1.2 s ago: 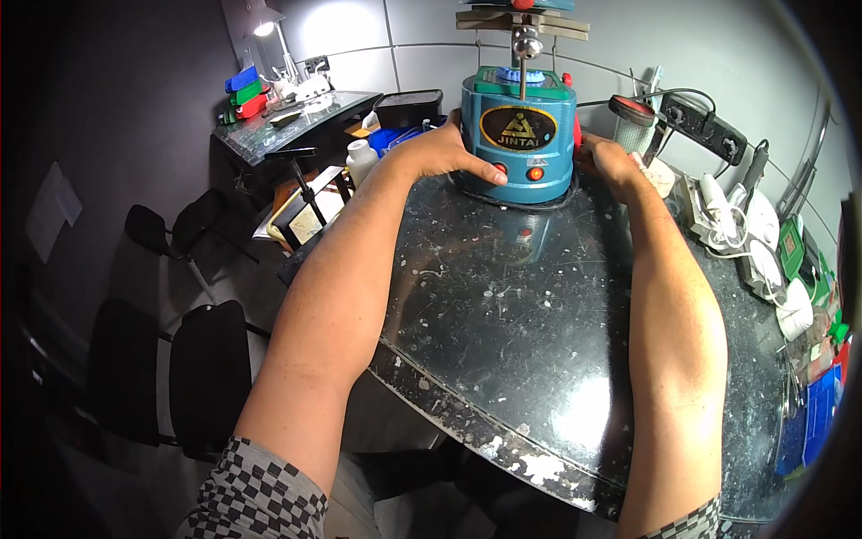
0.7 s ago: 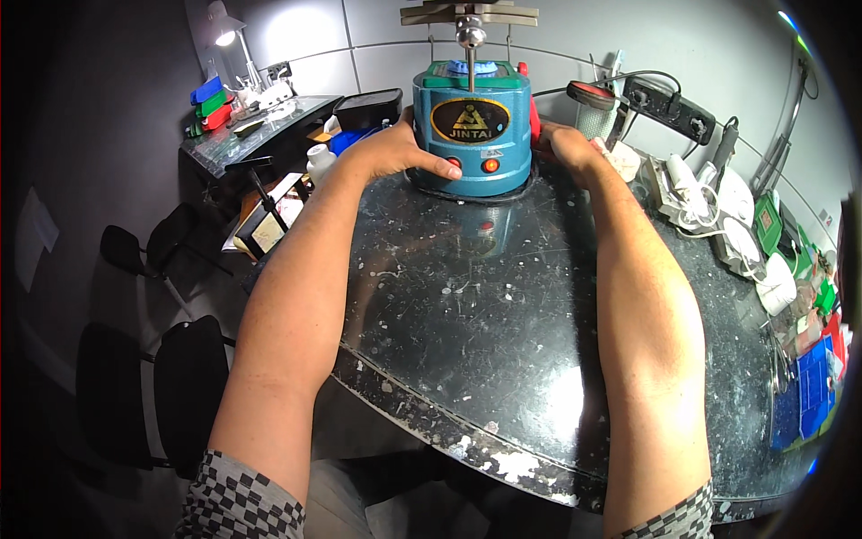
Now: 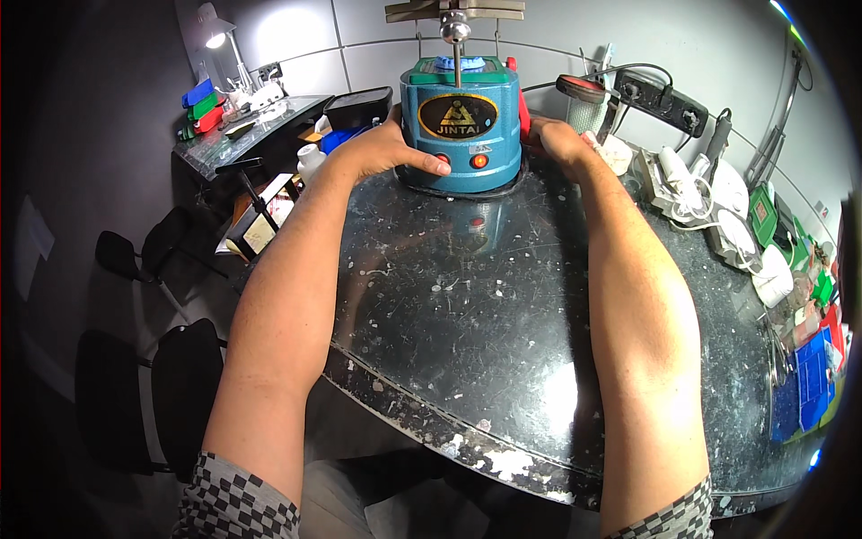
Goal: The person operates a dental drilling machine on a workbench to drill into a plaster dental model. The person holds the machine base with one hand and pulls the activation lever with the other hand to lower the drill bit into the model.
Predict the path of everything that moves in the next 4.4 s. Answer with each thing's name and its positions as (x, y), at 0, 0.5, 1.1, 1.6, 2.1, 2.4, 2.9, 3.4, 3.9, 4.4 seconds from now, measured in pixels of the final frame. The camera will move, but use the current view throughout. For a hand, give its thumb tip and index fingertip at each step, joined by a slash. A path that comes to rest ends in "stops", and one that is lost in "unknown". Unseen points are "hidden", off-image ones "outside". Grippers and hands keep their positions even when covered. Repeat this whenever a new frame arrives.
red machine lever: (523, 108) (521, 109) (522, 108) (523, 108) (525, 110) (522, 106) (512, 108) (521, 106) (532, 101) (538, 72)
sliding metal clamp frame: (455, 9) (455, 9) (455, 9) (455, 9) (455, 9) (455, 9) (455, 9) (455, 9) (452, 43) (453, 56)
right hand: (530, 125)/(512, 124) (526, 124)/(511, 122) (525, 126)/(511, 123) (525, 124)/(512, 121) (545, 100)/(525, 124) (523, 119)/(519, 127) (514, 148)/(512, 138) (518, 147)/(515, 136) (561, 102)/(546, 128) (576, 57)/(553, 85)

